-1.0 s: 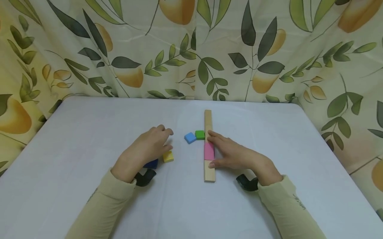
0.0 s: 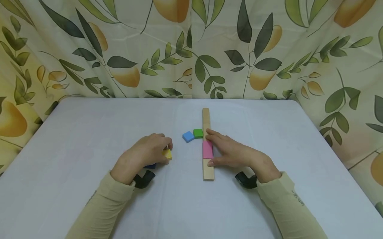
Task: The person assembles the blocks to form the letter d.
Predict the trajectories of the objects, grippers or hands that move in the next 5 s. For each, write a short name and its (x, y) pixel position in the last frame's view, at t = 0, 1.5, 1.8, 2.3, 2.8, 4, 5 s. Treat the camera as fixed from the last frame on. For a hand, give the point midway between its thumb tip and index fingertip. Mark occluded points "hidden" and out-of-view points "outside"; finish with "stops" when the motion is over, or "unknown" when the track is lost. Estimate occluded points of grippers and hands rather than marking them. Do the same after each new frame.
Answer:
yellow square block: (167, 154) (184, 142) hidden hidden hidden hidden (183, 139)
left hand: (176, 156) (191, 143) (194, 140) (193, 137) (196, 136) (203, 135) (193, 138)

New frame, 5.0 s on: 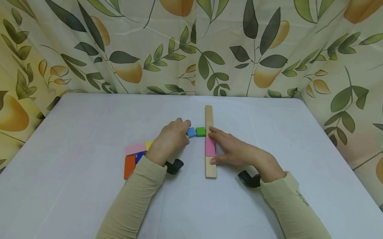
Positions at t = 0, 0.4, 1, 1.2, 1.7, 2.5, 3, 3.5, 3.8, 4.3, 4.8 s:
yellow square block: (149, 145) hidden hidden hidden (154, 147) (161, 143) (173, 144) (180, 143) hidden hidden hidden
left hand: (195, 136) (192, 131) (178, 132) (170, 137) (164, 146) (169, 144) (180, 144) (187, 144) (187, 140) (186, 137) (186, 136)

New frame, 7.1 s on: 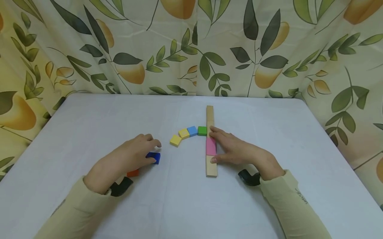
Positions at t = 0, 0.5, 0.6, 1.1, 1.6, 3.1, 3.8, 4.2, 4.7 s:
dark blue rectangular block: (153, 158) (156, 159) (157, 159) (170, 154) (172, 153) (173, 154) (174, 153) (173, 150) (173, 150)
left hand: (164, 154) (163, 159) (163, 158) (177, 155) (176, 155) (180, 156) (177, 150) (161, 143) (155, 148)

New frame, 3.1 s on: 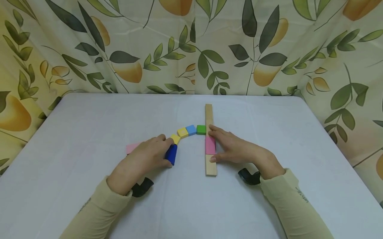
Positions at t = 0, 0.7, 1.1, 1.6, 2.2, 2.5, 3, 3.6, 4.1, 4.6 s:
light pink rectangular block: hidden hidden hidden (144, 146) (143, 145) (149, 145) (159, 150) (173, 163) (178, 170) (179, 170)
left hand: (179, 155) (175, 150) (160, 143) (153, 148) (150, 147) (156, 146) (164, 149) (176, 161) (184, 169) (185, 167)

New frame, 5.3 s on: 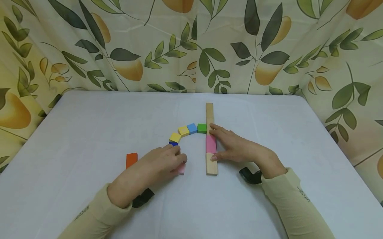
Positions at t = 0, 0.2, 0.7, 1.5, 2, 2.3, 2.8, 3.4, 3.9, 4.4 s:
orange rectangular block: (132, 160) (132, 160) (132, 160) (132, 160) (132, 160) (132, 160) (138, 166) (141, 162) (146, 156) (154, 146)
left hand: (187, 169) (187, 168) (188, 168) (162, 150) (146, 151) (144, 153) (147, 160) (147, 161) (148, 153) (154, 146)

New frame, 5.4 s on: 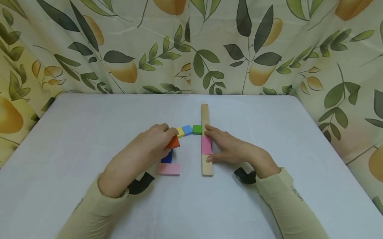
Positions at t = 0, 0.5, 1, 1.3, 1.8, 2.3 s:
orange rectangular block: (173, 143) (188, 156) (197, 164) (198, 166) (197, 169) (195, 169)
left hand: (179, 146) (194, 157) (203, 164) stops

